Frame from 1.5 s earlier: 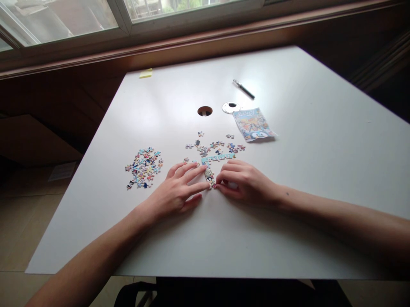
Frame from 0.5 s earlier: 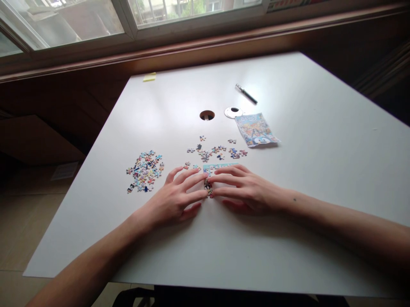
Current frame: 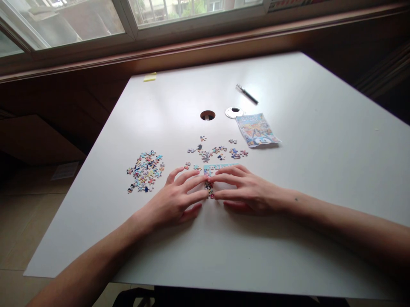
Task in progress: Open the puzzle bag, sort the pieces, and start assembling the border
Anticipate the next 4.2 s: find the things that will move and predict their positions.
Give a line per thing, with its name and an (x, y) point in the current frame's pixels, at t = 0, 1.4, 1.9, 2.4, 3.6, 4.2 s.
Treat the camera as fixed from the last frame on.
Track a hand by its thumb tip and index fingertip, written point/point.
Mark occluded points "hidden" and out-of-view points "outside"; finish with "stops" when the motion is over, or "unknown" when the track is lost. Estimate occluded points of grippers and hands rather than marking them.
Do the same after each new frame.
right hand: (227, 201)/(214, 198) (226, 199)/(215, 198) (227, 200)/(217, 199) (227, 199)/(215, 198) (227, 188)/(220, 181) (228, 190)/(221, 183)

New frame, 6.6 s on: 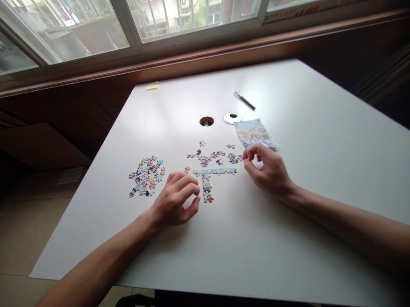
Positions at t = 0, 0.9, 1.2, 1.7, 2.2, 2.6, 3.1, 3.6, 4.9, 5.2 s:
left hand: (196, 197)/(196, 199) (184, 235)/(180, 224) (184, 234)/(180, 223) (185, 232)/(179, 222) (186, 232)/(180, 223) (189, 232)/(178, 222) (189, 231)/(177, 222) (191, 227)/(180, 221) stops

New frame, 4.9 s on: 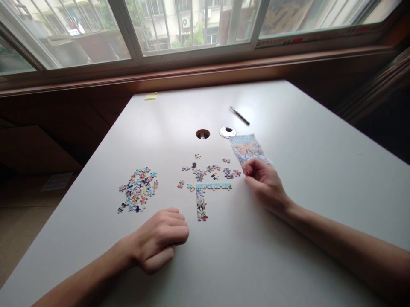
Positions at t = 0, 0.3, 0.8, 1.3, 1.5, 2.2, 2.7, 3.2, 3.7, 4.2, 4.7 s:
left hand: (180, 254)/(169, 244) (180, 251)/(170, 243) (182, 250)/(171, 243) (183, 250)/(171, 242) (183, 251)/(172, 243) (182, 250)/(172, 244) (184, 230)/(186, 237) (190, 232)/(192, 240) (191, 236)/(193, 242) stops

